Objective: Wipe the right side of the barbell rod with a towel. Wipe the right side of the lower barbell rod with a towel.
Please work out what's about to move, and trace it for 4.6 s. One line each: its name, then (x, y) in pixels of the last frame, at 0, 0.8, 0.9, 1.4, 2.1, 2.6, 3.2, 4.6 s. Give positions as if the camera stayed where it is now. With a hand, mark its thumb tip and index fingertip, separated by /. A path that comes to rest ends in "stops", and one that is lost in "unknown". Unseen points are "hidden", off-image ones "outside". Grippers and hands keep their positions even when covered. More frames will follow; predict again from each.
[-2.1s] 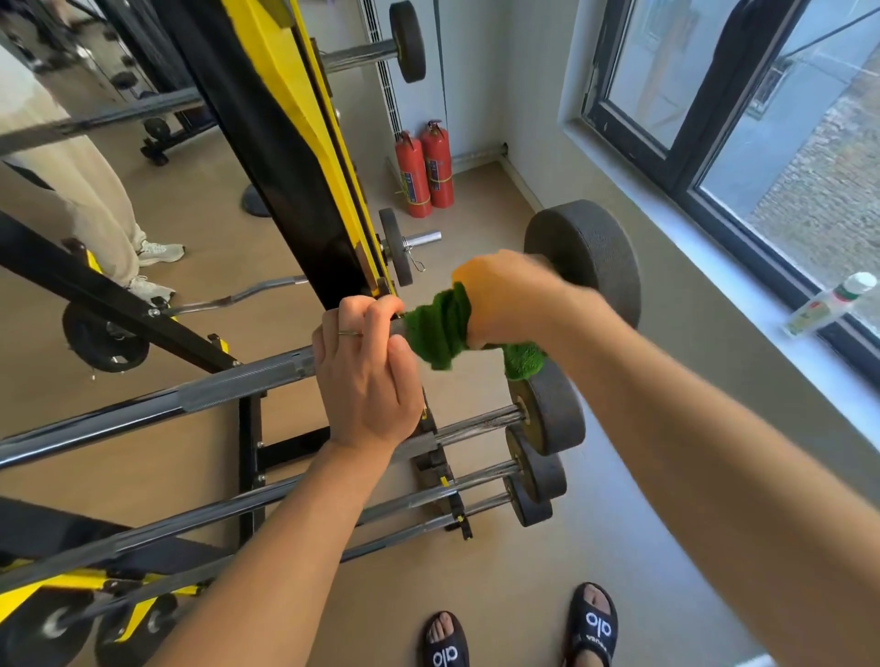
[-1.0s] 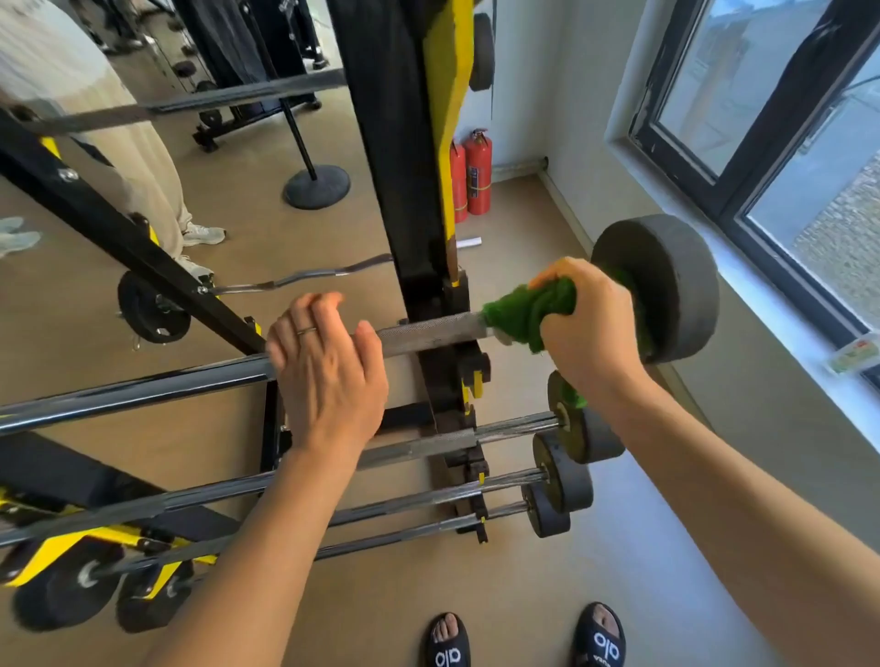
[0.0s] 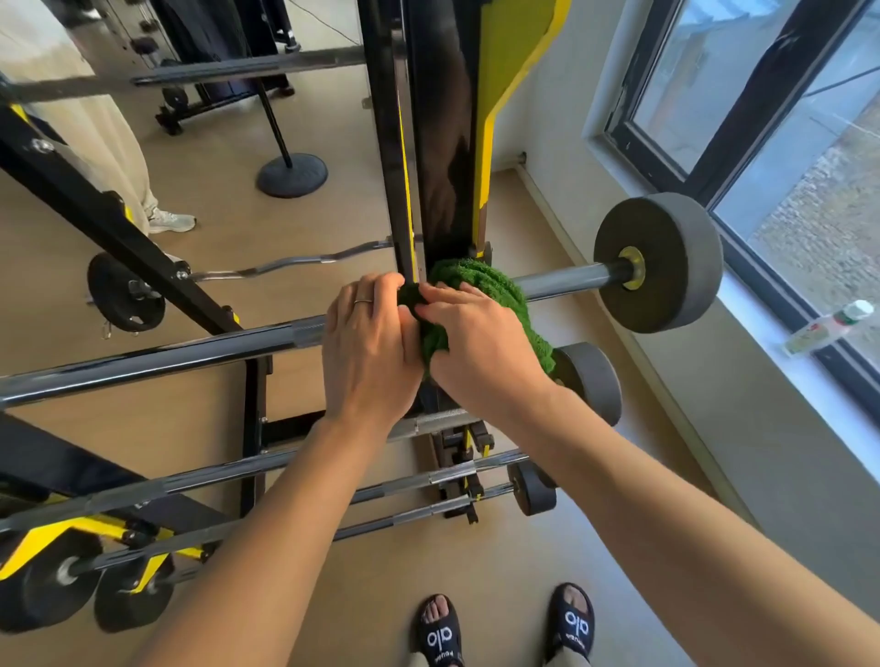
green towel: (487, 292) (569, 404) (560, 385) (497, 406) (503, 406) (504, 399) (498, 405) (521, 404)
left hand: (400, 305)/(397, 290) (500, 407)/(489, 401) (506, 420)/(497, 413) (497, 409)/(478, 405) (486, 415)/(474, 409) (484, 417)/(472, 409) (484, 415)/(472, 408) (415, 449)/(401, 409)
right hand: (445, 333)/(415, 306) (569, 371)/(565, 363) (559, 372)/(559, 360) (516, 412)/(503, 391) (530, 405)/(523, 397) (538, 411)/(527, 401) (523, 408)/(517, 400) (538, 414)/(533, 384)

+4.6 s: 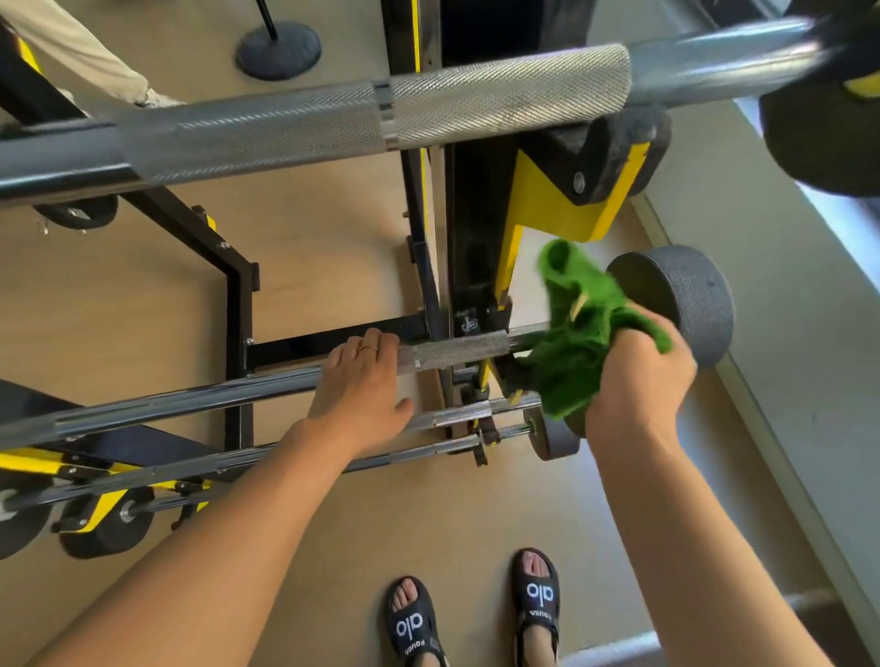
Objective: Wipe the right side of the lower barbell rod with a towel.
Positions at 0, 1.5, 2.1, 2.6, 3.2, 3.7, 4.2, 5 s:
green towel: (580, 333) (515, 329) (433, 351) (436, 319) (430, 333) (407, 340) (451, 338) (433, 354)
left hand: (414, 390)/(395, 335) (412, 408)/(402, 343) (400, 401)/(392, 348) (345, 407)/(334, 360) (330, 401)/(332, 362) (324, 397)/(333, 367) (330, 401)/(331, 359) (330, 401)/(331, 360)
right hand: (606, 349)/(602, 302) (511, 352)/(518, 346) (412, 390)/(413, 401) (418, 355)/(432, 326) (480, 326)/(468, 313) (356, 350)/(347, 349) (377, 370)/(400, 319) (399, 371)/(399, 353)

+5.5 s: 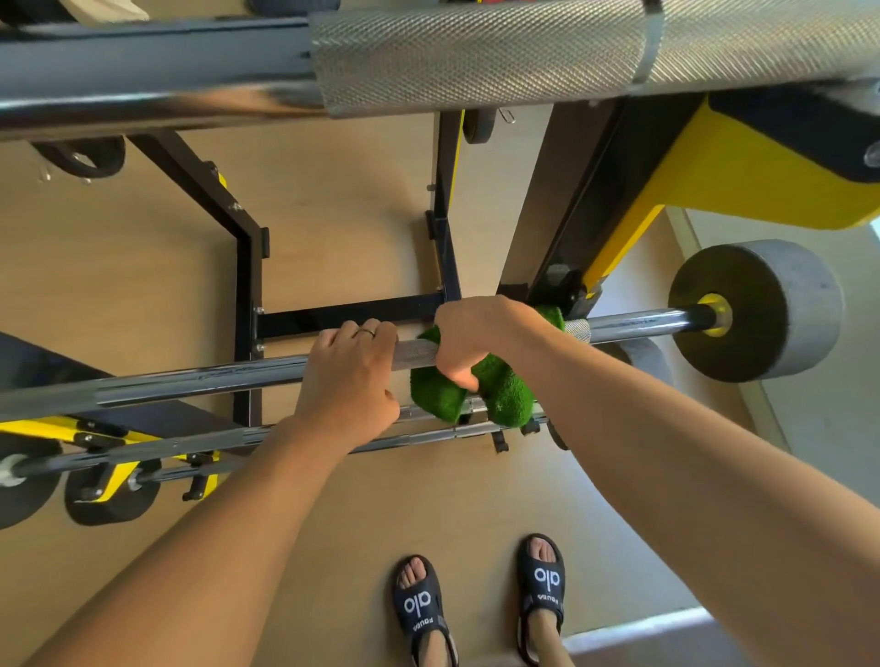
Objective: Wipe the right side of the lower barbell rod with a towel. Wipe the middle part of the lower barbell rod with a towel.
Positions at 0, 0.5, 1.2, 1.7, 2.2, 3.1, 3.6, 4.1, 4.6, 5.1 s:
green towel: (490, 377) (482, 379) (412, 387) (389, 385) (416, 356) (369, 363) (129, 383) (154, 383) (150, 385) (290, 365)
left hand: (382, 386)/(385, 345) (342, 362)/(316, 328) (303, 372)/(295, 369) (298, 368)/(291, 372) (289, 373)/(286, 375) (176, 405)/(146, 371) (127, 391)/(98, 403) (137, 390)/(117, 394) (131, 387)/(115, 396) (70, 413)/(32, 381)
right hand: (468, 380)/(462, 356) (458, 381)/(455, 359) (374, 382)/(380, 365) (358, 386)/(360, 374) (436, 378)/(416, 323) (380, 370)/(375, 338) (128, 388)/(139, 388) (173, 396)/(164, 368) (167, 393)/(172, 385) (295, 380)/(292, 359)

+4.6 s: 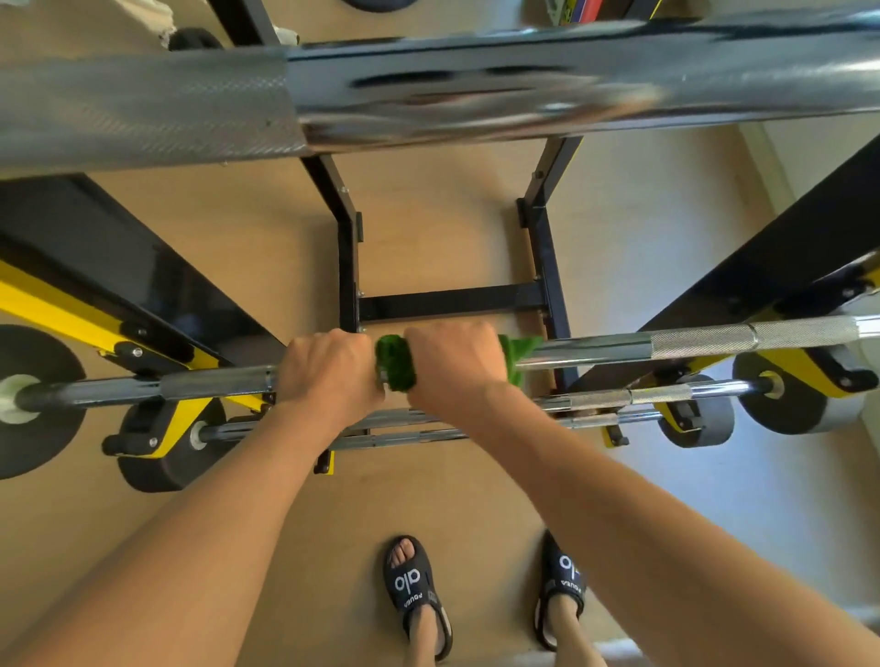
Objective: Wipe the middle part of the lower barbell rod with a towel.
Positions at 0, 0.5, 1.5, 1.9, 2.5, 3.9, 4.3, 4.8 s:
green towel: (404, 362) (534, 349) (321, 394) (340, 382) (331, 366) (239, 373) (218, 373) (224, 380)
left hand: (375, 362)/(363, 370) (325, 384)/(306, 353) (277, 365)/(263, 376) (274, 365)/(262, 379) (271, 372)/(265, 378) (161, 409)/(121, 366) (163, 412)/(144, 388) outside
right hand: (418, 371)/(425, 362) (533, 363)/(543, 343) (318, 398)/(326, 378) (291, 387)/(311, 374) (343, 376)/(342, 347) (240, 391)/(253, 374) (223, 393)/(216, 358) (187, 435)/(186, 368)

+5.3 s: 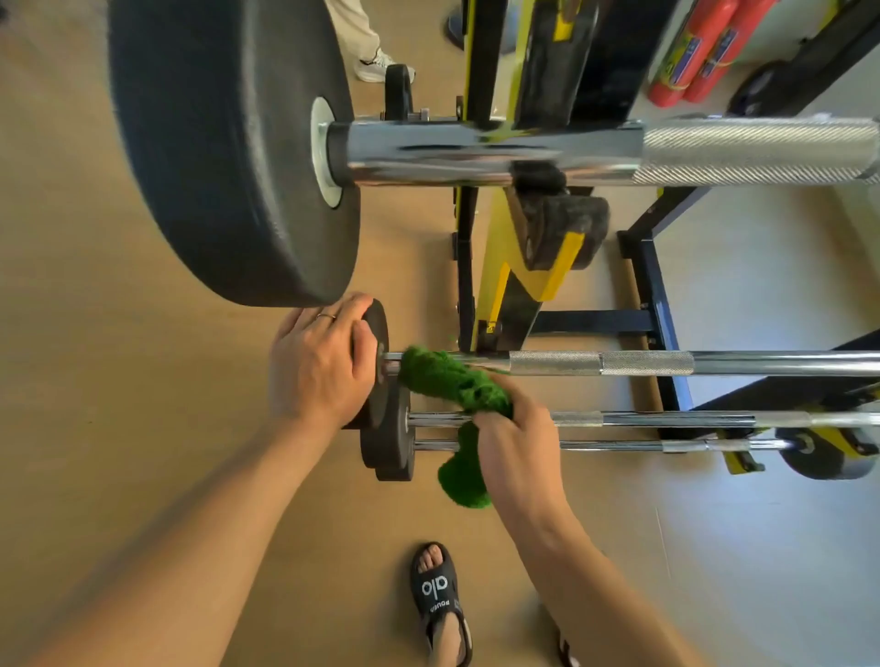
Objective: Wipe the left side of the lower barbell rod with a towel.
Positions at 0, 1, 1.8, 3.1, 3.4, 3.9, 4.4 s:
green towel: (465, 404) (435, 391) (473, 353) (441, 381) (468, 361) (428, 390) (405, 374)
left hand: (358, 313)/(361, 296) (344, 317)/(357, 333) (348, 322)/(355, 339) (348, 320)/(358, 299) (348, 320)/(357, 300) (347, 326)/(355, 337) (352, 324)/(357, 300)
right hand: (485, 422)/(468, 371) (399, 406)/(399, 378) (401, 377)/(398, 359) (452, 370)/(418, 318) (394, 420)/(393, 332) (399, 405)/(409, 376) (414, 373)/(406, 349)

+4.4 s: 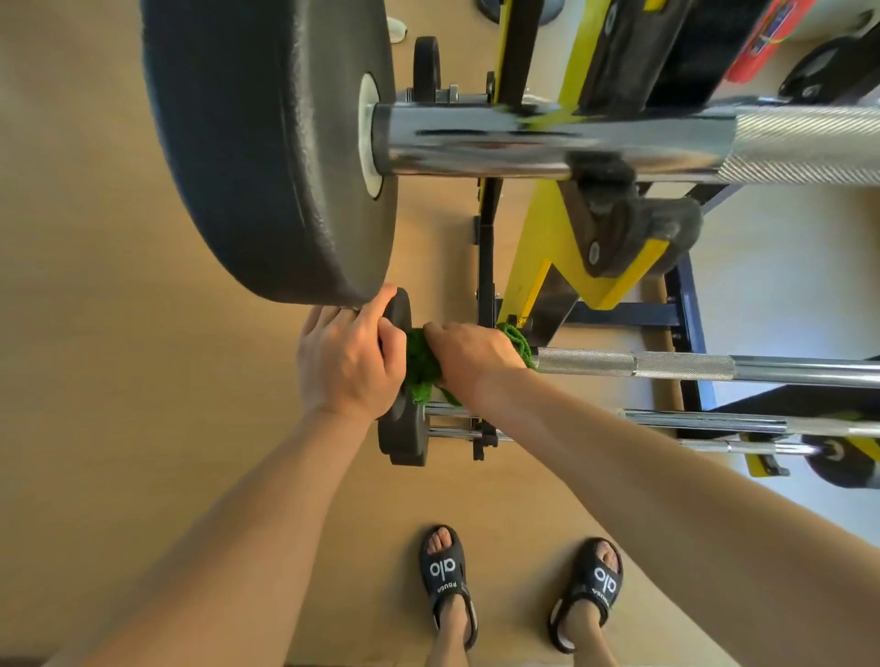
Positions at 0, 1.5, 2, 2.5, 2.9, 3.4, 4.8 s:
green towel: (429, 366) (603, 440) (514, 460) (459, 415) (435, 432) (449, 421) (465, 405)
left hand: (379, 314)/(383, 289) (395, 352)/(377, 311) (388, 436)/(373, 421) (409, 393)/(405, 363) (415, 390)/(413, 379) (412, 395)/(412, 395) (407, 397)/(411, 383)
right hand: (438, 365)/(431, 340) (612, 457)/(607, 428) (512, 478)/(514, 451) (457, 445)/(467, 386) (430, 411)/(429, 392) (432, 415)/(436, 396) (448, 411)/(446, 399)

